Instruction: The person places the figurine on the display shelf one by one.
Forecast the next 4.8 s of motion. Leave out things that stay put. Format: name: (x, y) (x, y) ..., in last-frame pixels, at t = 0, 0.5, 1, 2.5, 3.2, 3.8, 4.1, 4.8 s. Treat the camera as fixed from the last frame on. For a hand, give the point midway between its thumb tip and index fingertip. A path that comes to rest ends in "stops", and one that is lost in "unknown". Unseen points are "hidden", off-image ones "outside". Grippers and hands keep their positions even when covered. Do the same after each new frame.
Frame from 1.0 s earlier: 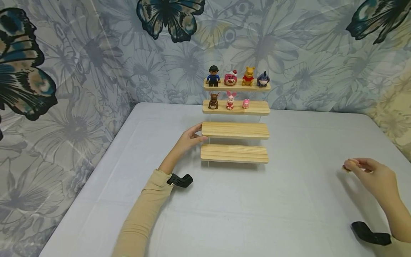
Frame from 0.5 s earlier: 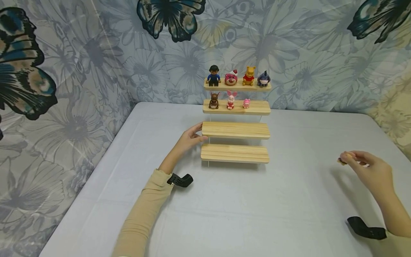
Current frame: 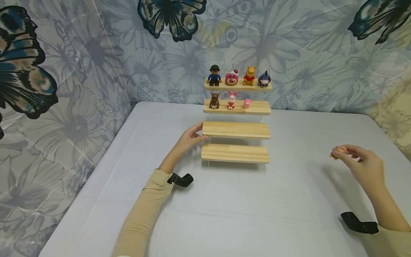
small peach-colored figurine: (338, 152) (328, 145) (319, 136) (281, 108) (270, 102) (266, 103) (265, 104) (263, 104)
right hand: (344, 151) (335, 143) (326, 134) (285, 106) (278, 101) (275, 100) (273, 101) (272, 102)

